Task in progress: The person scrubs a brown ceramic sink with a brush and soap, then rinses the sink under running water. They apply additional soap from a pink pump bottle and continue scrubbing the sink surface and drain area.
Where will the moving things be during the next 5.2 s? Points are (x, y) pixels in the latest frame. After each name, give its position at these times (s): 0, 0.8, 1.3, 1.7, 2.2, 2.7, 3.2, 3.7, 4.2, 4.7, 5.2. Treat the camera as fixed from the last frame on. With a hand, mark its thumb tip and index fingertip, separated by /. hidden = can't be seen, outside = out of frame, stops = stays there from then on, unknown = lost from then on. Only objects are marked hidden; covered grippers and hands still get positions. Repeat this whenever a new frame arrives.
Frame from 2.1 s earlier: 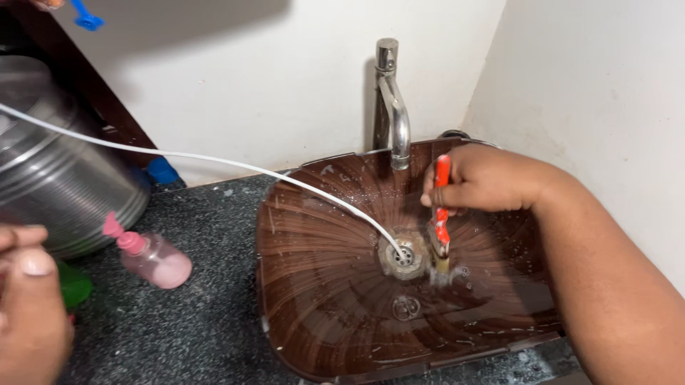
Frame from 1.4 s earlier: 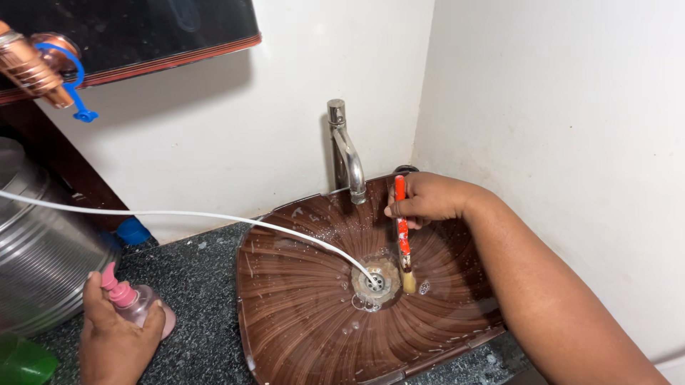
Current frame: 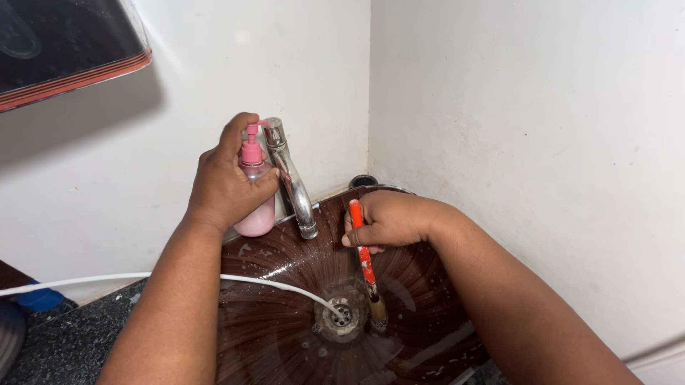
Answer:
pink soap pump bottle: (254, 186) (256, 189) (255, 192) (264, 207) (257, 204) (261, 201) (258, 198) (245, 169) (250, 179) (252, 182) (255, 214)
left hand: (275, 175)/(255, 118) (276, 178)/(255, 124) (281, 183)/(263, 128) (285, 197)/(272, 145) (277, 195)/(260, 147) (283, 191)/(259, 140) (276, 186)/(247, 132) (266, 158)/(246, 93) (275, 170)/(259, 115) (277, 172)/(260, 118) (281, 207)/(270, 151)

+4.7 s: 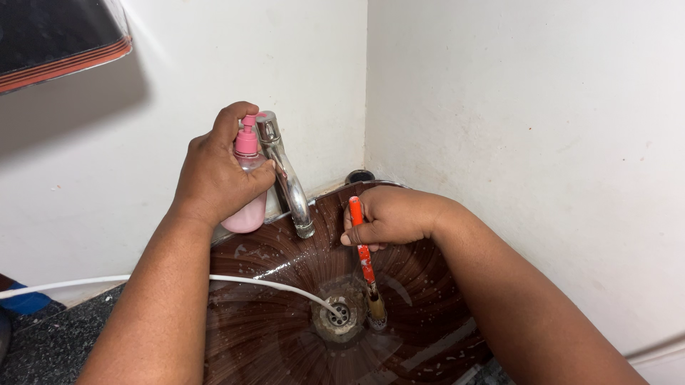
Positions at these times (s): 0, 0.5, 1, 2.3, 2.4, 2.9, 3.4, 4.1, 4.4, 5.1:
red-handled paintbrush: (366, 262) (366, 263) (367, 262) (364, 261) (364, 261) (365, 260) (365, 260) (365, 260) (365, 259) (362, 248)
pink soap pump bottle: (246, 178) (249, 211) (261, 214) (269, 255) (271, 257) (272, 259) (274, 257) (278, 250) (274, 244) (259, 248)
left hand: (272, 168)/(254, 111) (276, 203)/(265, 145) (283, 207)/(269, 147) (296, 254)/(289, 197) (297, 254)/(288, 197) (297, 257)/(284, 197) (299, 255)/(284, 195) (300, 241)/(279, 182) (296, 235)/(274, 176) (280, 235)/(231, 165)

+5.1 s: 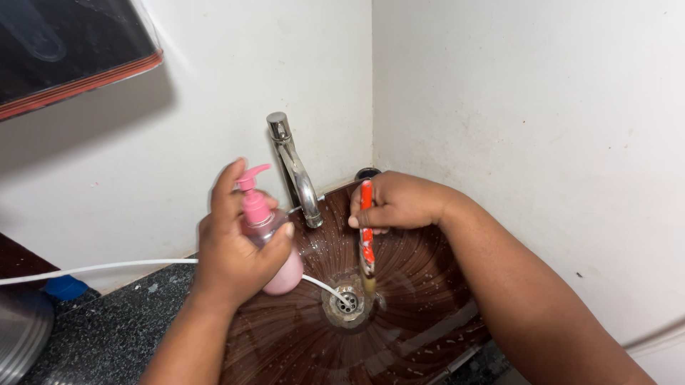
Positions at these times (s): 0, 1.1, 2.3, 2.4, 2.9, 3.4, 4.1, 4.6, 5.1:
red-handled paintbrush: (367, 240) (389, 143) (363, 136) (356, 132) (359, 137) (356, 134) (347, 175) (348, 149) (341, 165)
pink soap pump bottle: (269, 238) (135, 365) (133, 379) stops
left hand: (288, 226)/(242, 161) (151, 348)/(64, 336) (191, 381)/(158, 358) (246, 379)/(232, 347) (270, 368)/(265, 331) (271, 368)/(264, 334) stops
right hand: (350, 225)/(363, 229) (394, 131)/(397, 135) (385, 123)/(382, 120) (380, 122)/(378, 120) (379, 128)/(380, 123) (385, 124)/(382, 120) (351, 166)/(356, 165) (368, 140)/(367, 138) (353, 157)/(355, 153)

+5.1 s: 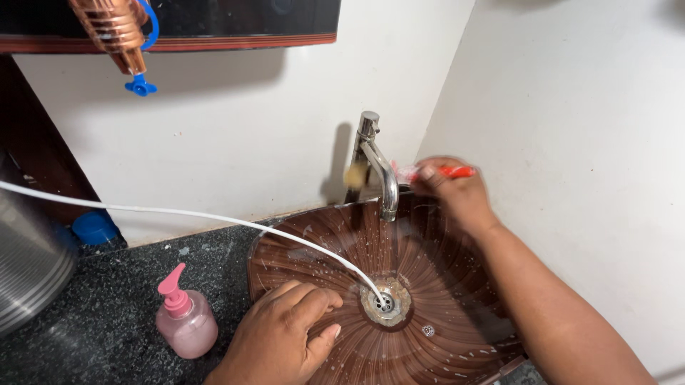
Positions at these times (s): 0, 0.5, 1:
red-handled paintbrush: (409, 174) (403, 187) (411, 171)
right hand: (426, 170)/(421, 168) (417, 180)/(412, 177) (437, 161)/(428, 163)

